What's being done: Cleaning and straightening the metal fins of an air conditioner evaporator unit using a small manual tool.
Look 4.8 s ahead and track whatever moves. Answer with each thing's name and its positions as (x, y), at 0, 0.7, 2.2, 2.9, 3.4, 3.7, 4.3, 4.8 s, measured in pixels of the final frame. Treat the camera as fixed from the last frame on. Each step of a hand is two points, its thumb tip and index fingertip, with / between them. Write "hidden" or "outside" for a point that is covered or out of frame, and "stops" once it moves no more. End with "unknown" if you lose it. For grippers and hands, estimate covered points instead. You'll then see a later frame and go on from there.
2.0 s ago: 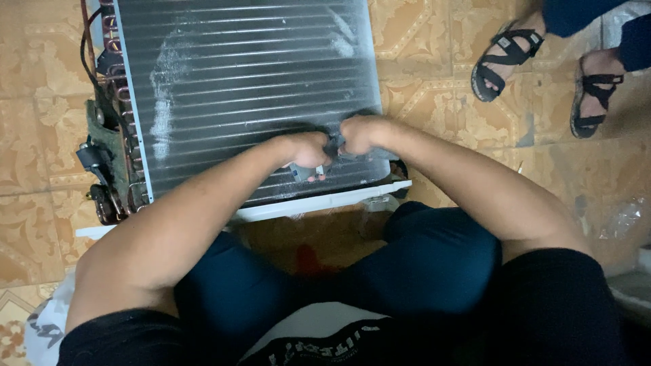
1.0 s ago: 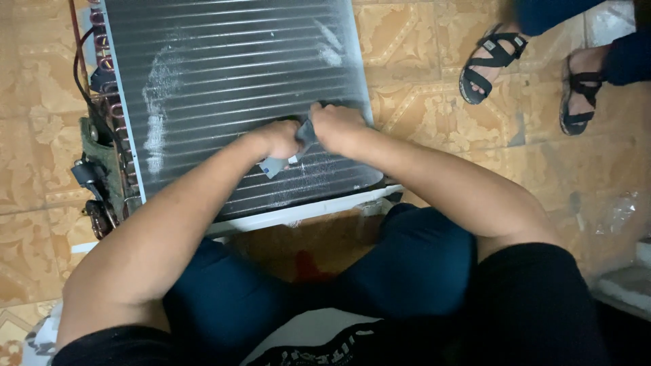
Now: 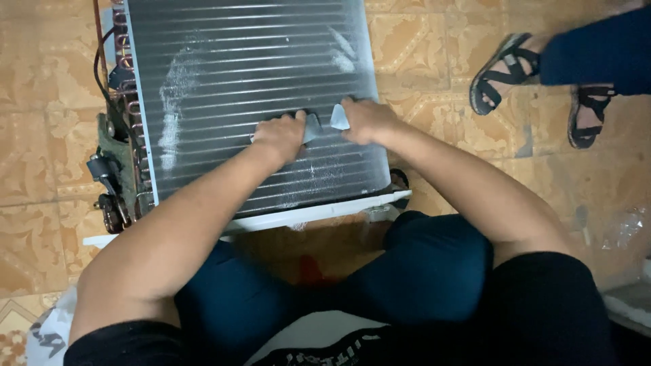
left hand: (298, 144)/(294, 120) (326, 152)/(311, 135) (293, 133)/(295, 119) (291, 142)/(299, 119) (288, 143)/(295, 122) (287, 133)/(294, 123) (296, 138)/(296, 120) (296, 139)/(298, 121)
right hand: (344, 132)/(348, 109) (340, 124)/(348, 113) (471, 14)/outside (435, 365)/(412, 360) (490, 210)/(490, 229) (356, 102)/(383, 103) (342, 112)/(342, 113) (340, 118)/(352, 113)

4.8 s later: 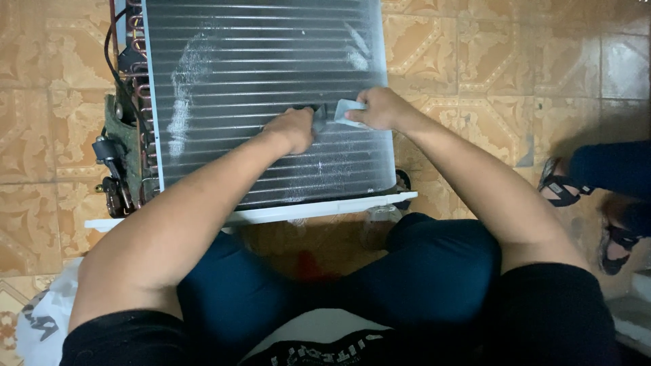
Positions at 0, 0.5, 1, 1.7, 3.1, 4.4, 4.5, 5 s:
grey metal scraper plate: (317, 122) (322, 128) (329, 133) (330, 133) (320, 118) stops
flat silver metal strip: (352, 114) (360, 121) (359, 124) (358, 126) (353, 110) stops
left hand: (304, 134)/(306, 116) (317, 137)/(313, 123) (326, 142)/(324, 135) (330, 144)/(328, 149) (315, 127)/(311, 114) (307, 136)/(310, 105) (302, 133)/(309, 105) (296, 129)/(306, 107)
right hand: (348, 115)/(359, 111) (352, 125)/(360, 112) (354, 128)/(359, 115) (354, 131)/(361, 116) (340, 119)/(359, 107) (355, 113)/(362, 99) (358, 112)/(361, 97) (352, 114)/(357, 100)

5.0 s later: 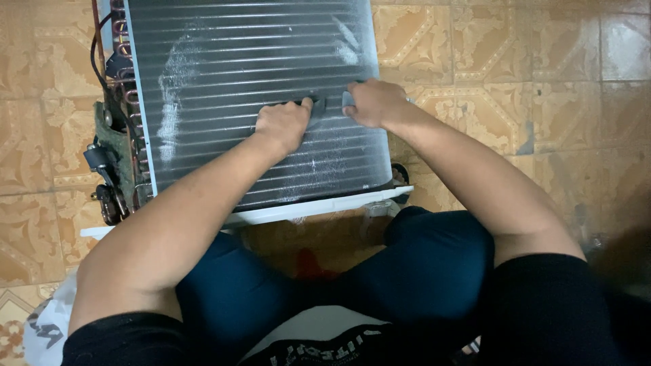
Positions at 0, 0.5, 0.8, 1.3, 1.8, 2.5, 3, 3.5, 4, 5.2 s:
grey metal scraper plate: (315, 112) (319, 119) (320, 121) (320, 123) (324, 129) (327, 128) (327, 127) (321, 118) (321, 118) (322, 124)
flat silver metal strip: (349, 102) (349, 110) (348, 111) (348, 114) (346, 117) (346, 118) (346, 115) (345, 111) (344, 113) (346, 117)
left hand: (292, 126)/(301, 104) (304, 137)/(307, 109) (304, 141)/(307, 112) (300, 139)/(307, 111) (317, 149)/(315, 124) (327, 145)/(321, 142) (331, 143)/(327, 145) (314, 135)/(308, 113) (309, 133)/(307, 112) (319, 139)/(315, 117)
right hand: (348, 108)/(353, 94) (347, 117)/(356, 106) (346, 118)/(354, 106) (347, 112)/(353, 103) (344, 115)/(350, 106) (345, 115)/(355, 118) (342, 112)/(353, 109) (344, 110)/(354, 105) (346, 112)/(355, 107) (347, 115)/(358, 117)

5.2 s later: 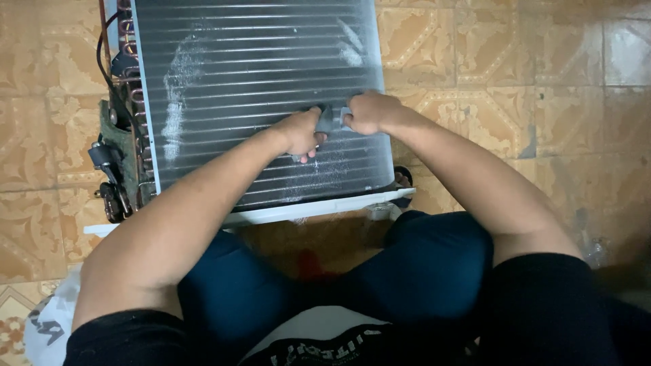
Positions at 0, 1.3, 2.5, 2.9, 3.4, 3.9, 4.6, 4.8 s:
grey metal scraper plate: (322, 124) (327, 127) (325, 118) (323, 134) (322, 139) stops
flat silver metal strip: (346, 117) (344, 120) (343, 110) (345, 128) (346, 133) stops
left hand: (319, 139)/(315, 117) (326, 140)/(324, 133) (325, 127)/(320, 111) (321, 143)/(321, 132) (319, 151)/(321, 141) stops
right hand: (347, 115)/(359, 117) (345, 117)/(357, 123) (347, 110)/(358, 118) (342, 134)/(357, 130) (340, 135)/(351, 127) (338, 138)/(347, 127) (340, 135)/(353, 136) (339, 136)/(352, 136)

